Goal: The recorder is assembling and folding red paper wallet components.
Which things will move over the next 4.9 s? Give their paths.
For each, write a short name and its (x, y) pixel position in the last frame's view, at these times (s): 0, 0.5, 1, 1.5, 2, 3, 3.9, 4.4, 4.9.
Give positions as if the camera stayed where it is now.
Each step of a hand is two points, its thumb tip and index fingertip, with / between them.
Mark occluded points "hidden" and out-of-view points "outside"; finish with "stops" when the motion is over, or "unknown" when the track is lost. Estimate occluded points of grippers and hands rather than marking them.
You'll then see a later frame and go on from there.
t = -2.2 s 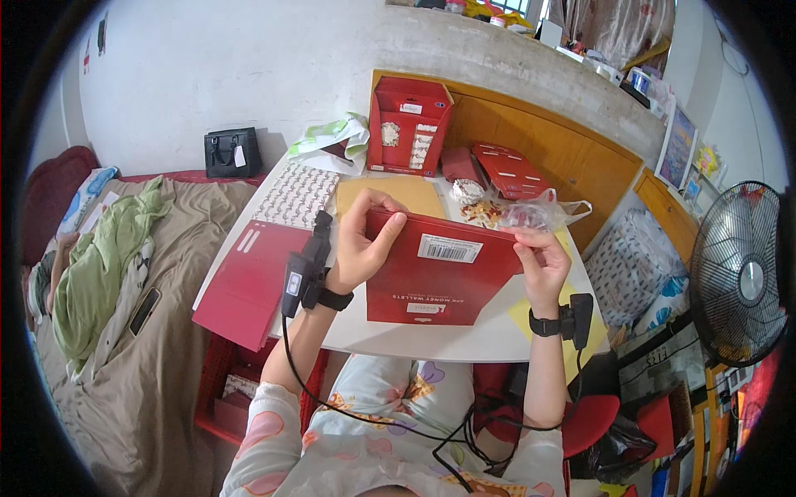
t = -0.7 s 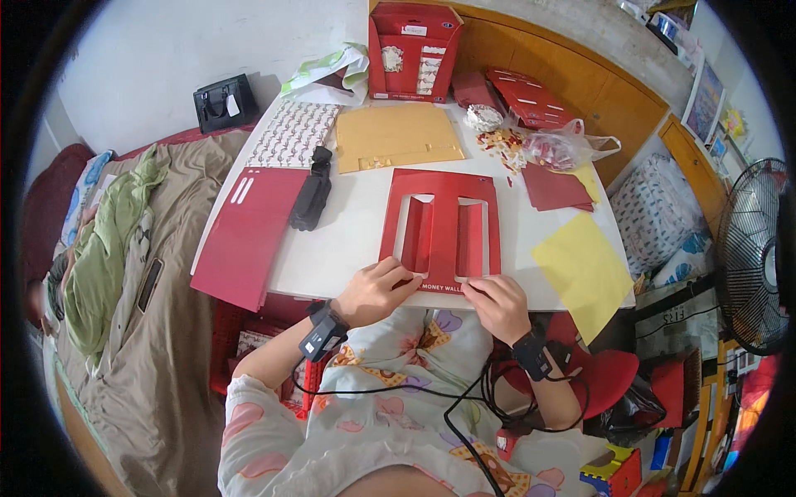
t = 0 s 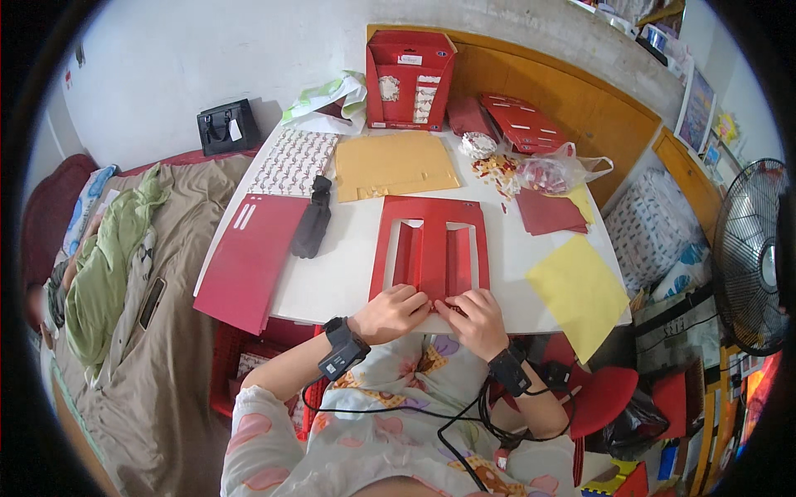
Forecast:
left hand: (416, 316)/(425, 306) (436, 268)/(428, 238) (430, 273)/(431, 242) (432, 287)/(435, 247) (430, 286)/(432, 250) (431, 286)/(439, 258) (445, 309)/(460, 289) (412, 307)/(437, 285) (403, 306)/(430, 287)
right hand: (449, 314)/(441, 302) (450, 260)/(459, 242) (446, 266)/(447, 245) (442, 275)/(444, 247) (447, 276)/(446, 257) (473, 312)/(472, 297) (475, 308)/(474, 297) (484, 310)/(476, 301) (487, 311)/(479, 300)

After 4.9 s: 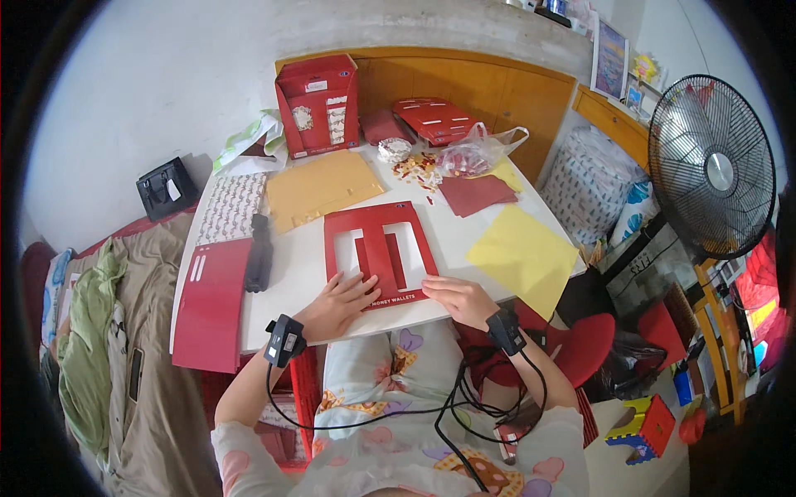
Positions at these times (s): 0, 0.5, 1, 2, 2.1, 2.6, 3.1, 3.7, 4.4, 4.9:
red money wallet package with window cutouts: (378, 252) (380, 243) (368, 237) stops
yellow backing sheet: (524, 257) (527, 256) (460, 252) (456, 230) (450, 235) (451, 241) (451, 238) (449, 247) (489, 255) (498, 246)
left hand: (359, 315)/(378, 291) (405, 302)/(416, 288) (433, 252)/(443, 244) (424, 258)/(438, 251) (424, 255)/(435, 248) (430, 258)/(427, 257) (429, 254)/(429, 255) (423, 231)/(427, 238) (377, 243)/(386, 245) (353, 284)/(354, 275)
right hand: (438, 298)/(427, 290) (523, 301)/(523, 279) (492, 299)/(482, 283) (442, 261)/(443, 243) (442, 262)/(444, 246) (447, 260)/(447, 252) (448, 261)/(447, 254) (473, 274)/(465, 256) (496, 206)/(480, 179) (465, 225)/(460, 196)

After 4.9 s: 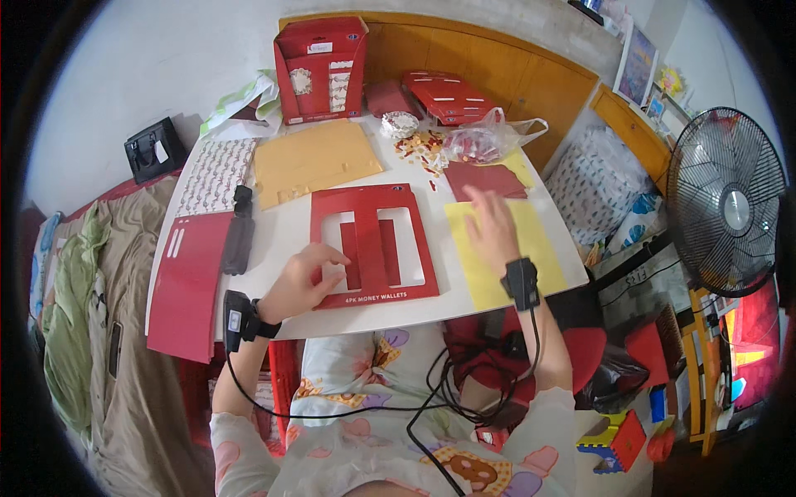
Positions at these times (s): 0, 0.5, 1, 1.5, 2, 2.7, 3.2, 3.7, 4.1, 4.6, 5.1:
red money wallet package with window cutouts: (369, 242) (362, 246) (348, 228) (352, 218) (360, 219) (357, 223) (358, 221) (358, 232) (345, 260) (353, 274) (352, 268)
left hand: (340, 274)/(343, 263) (366, 303)/(377, 285) (356, 263)/(370, 238) (355, 255)/(368, 224) (356, 261)/(362, 241) (360, 262)/(382, 235) (360, 258)/(392, 235) (354, 253)/(368, 240) (355, 288)/(364, 273) (367, 316)/(373, 305) (372, 305)/(373, 274)
right hand: (470, 219)/(470, 187) (400, 300)/(392, 262) (414, 269)/(428, 258) (396, 245)/(396, 244) (397, 244)/(394, 241) (400, 240)/(396, 241) (392, 237)/(389, 232) (387, 248)/(399, 239) (396, 284)/(385, 274) (399, 314)/(392, 304) (394, 318)/(387, 301)

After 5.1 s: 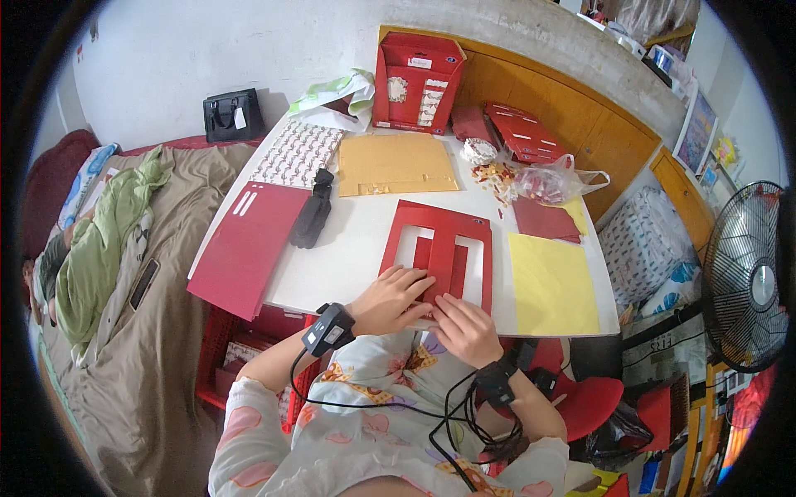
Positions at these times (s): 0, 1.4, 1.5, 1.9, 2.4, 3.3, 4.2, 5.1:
red money wallet package with window cutouts: (440, 258) (443, 258) (442, 258) (441, 257) (438, 252) (536, 280) (564, 282) (564, 282)
left hand: (425, 307)/(433, 279) (436, 290)/(435, 252) (436, 290)/(435, 254) (439, 293)/(441, 261) (444, 289)/(442, 249) (395, 250)/(393, 228) (285, 237)/(271, 242) (282, 234)/(272, 238)
right hand: (441, 324)/(440, 307) (453, 278)/(466, 250) (452, 280)/(462, 255) (450, 260)/(457, 242) (451, 261)/(456, 245) (573, 244)/(564, 235) (430, 257)/(429, 248) (429, 258)/(428, 248)

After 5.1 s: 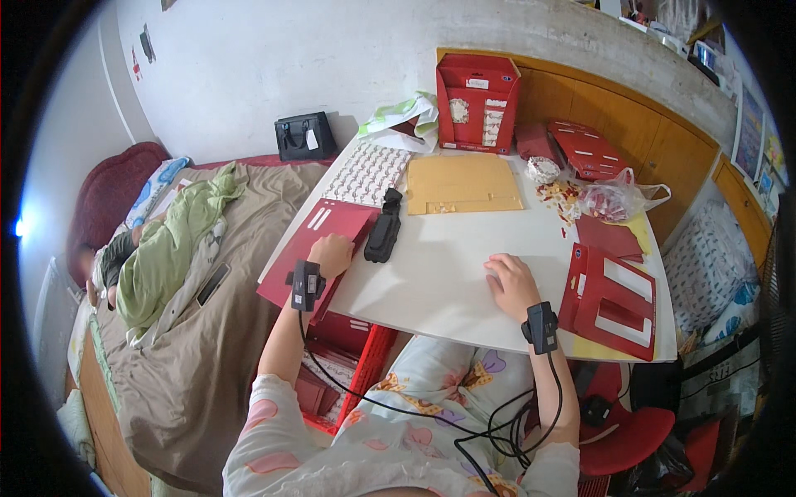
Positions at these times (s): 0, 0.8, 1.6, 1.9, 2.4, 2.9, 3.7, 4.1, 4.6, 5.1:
red folding card with white reverse: (317, 250) (456, 217) (485, 272) (477, 331) (462, 366) (459, 366) (486, 298) (483, 279) (487, 294) (454, 354)
left hand: (351, 249)/(342, 253) (390, 215)/(392, 220) (446, 245)/(455, 244) (420, 287)/(449, 286) (475, 322)/(455, 342) (489, 317)/(467, 340) (457, 310)/(472, 292) (454, 285)/(467, 273) (448, 288)/(460, 280) (451, 303)/(468, 322)
right hand: (492, 277)/(490, 267) (510, 244)/(521, 218) (534, 257)/(528, 244) (534, 295)/(519, 293) (514, 313)/(487, 301) (487, 311)/(485, 318) (562, 259)/(554, 263) (532, 289)/(525, 282) (533, 309)/(536, 280) (525, 325)/(501, 330)

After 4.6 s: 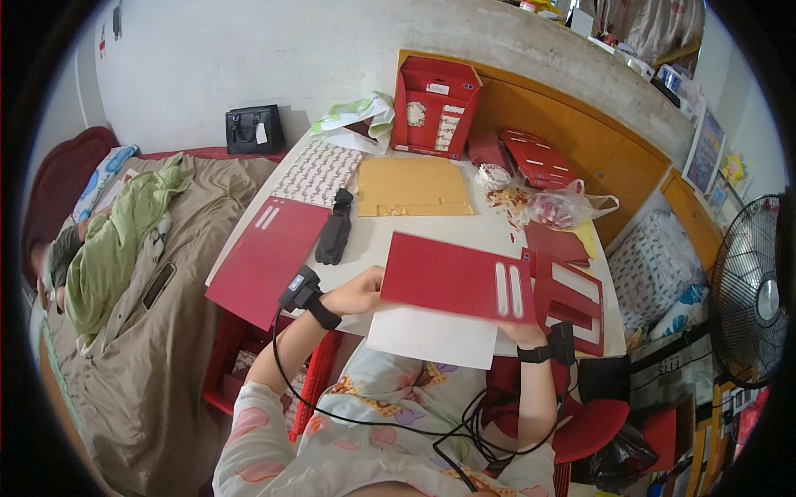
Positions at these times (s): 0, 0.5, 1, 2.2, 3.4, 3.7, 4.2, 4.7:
red folding card with white reverse: (448, 298) (419, 357) (409, 330) (442, 266) (447, 226) (454, 227) (446, 226) (439, 238)
left hand: (403, 291)/(415, 284) (408, 306)/(424, 324) (440, 303)/(417, 328) (396, 280)/(411, 246) (416, 235)/(419, 228) (418, 245)/(419, 227) (427, 248)/(422, 235) (413, 252)/(413, 232)
right hand: (486, 311)/(489, 283) (480, 326)/(457, 331) (452, 290)/(441, 293) (504, 252)/(487, 250) (466, 255)/(480, 226) (447, 267)/(443, 248) (440, 285)/(435, 278) (490, 252)/(486, 227)

